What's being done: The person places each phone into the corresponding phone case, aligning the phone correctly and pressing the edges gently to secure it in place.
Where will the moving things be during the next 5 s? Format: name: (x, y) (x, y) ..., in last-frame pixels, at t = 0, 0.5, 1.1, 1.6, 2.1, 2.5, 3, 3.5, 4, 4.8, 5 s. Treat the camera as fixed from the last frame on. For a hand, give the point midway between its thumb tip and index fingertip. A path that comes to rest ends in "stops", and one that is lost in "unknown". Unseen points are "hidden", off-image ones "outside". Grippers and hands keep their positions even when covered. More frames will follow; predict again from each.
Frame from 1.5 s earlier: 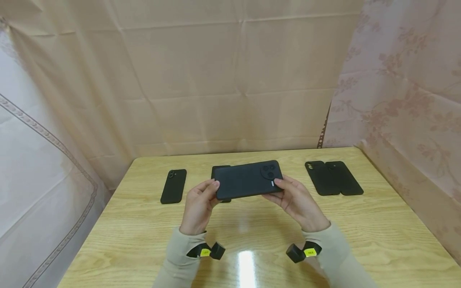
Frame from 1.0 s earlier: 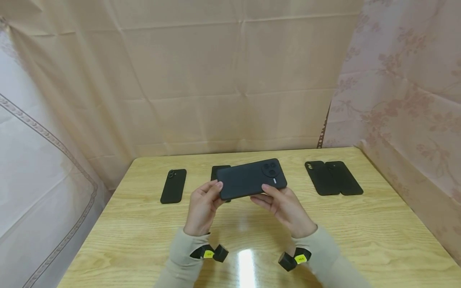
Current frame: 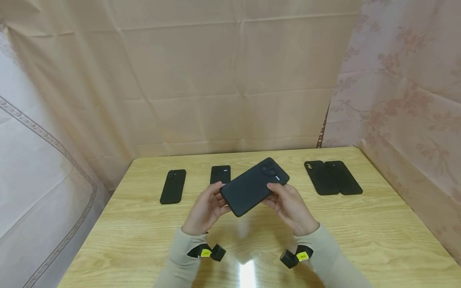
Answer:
black-cased phone with round camera module: (255, 186) (250, 202) (252, 197) (257, 188) (265, 184) (267, 180) stops
left hand: (228, 184) (237, 198) (242, 197) (247, 192) (254, 187) (257, 184) stops
right hand: (266, 181) (260, 193) (260, 188) (268, 184) (276, 181) stops

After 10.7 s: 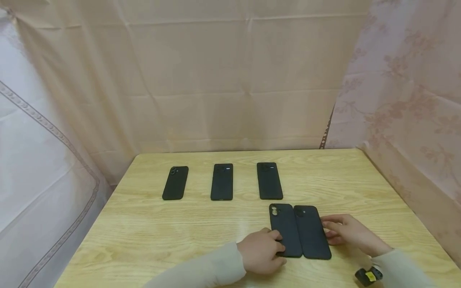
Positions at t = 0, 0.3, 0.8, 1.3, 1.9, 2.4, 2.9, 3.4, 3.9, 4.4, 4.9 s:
black phone case with dual camera cutout: (286, 230) (274, 231) (260, 231) (250, 230) (243, 230) stops
dark blue-gray dual-camera phone: (312, 232) (299, 232) (285, 232) (275, 232) (268, 231) stops
left hand: (287, 257) (276, 256) (263, 251) (254, 249) (245, 241) (230, 213) (229, 214) (233, 218) stops
right hand: (324, 221) (311, 223) (297, 224) (287, 224) (280, 222) (285, 217) (285, 217) (284, 218) (284, 217) (283, 215) (277, 219)

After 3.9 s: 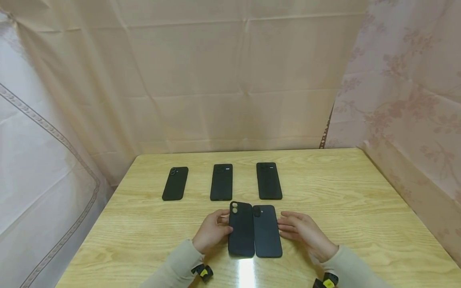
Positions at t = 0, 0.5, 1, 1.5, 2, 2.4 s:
black phone case with dual camera cutout: (241, 229) (241, 229) (241, 229) (242, 228) (242, 220) (240, 208)
dark blue-gray dual-camera phone: (267, 230) (267, 230) (266, 230) (266, 228) (268, 222) (266, 209)
left hand: (233, 221) (233, 221) (233, 221) (233, 219) (231, 211) (228, 198)
right hand: (283, 217) (282, 215) (276, 219) (272, 218) (273, 216) (274, 202)

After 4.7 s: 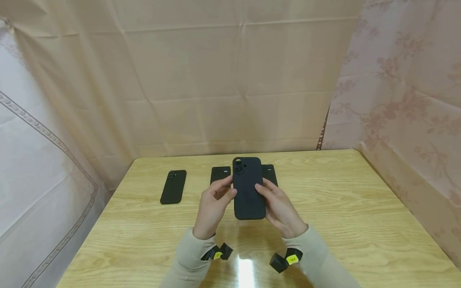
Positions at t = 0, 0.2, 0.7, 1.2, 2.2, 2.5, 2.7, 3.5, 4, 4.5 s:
black phone case with dual camera cutout: (249, 188) (249, 189) (250, 189) (248, 191) (247, 191) (248, 191) (249, 190) (257, 184) (260, 182) (260, 182)
left hand: (236, 183) (236, 183) (235, 182) (234, 167) (236, 165) (237, 165) (237, 166) (246, 190) (252, 202) (252, 203)
right hand: (255, 181) (255, 181) (255, 181) (252, 183) (252, 184) (253, 183) (253, 182) (261, 176) (265, 174) (265, 174)

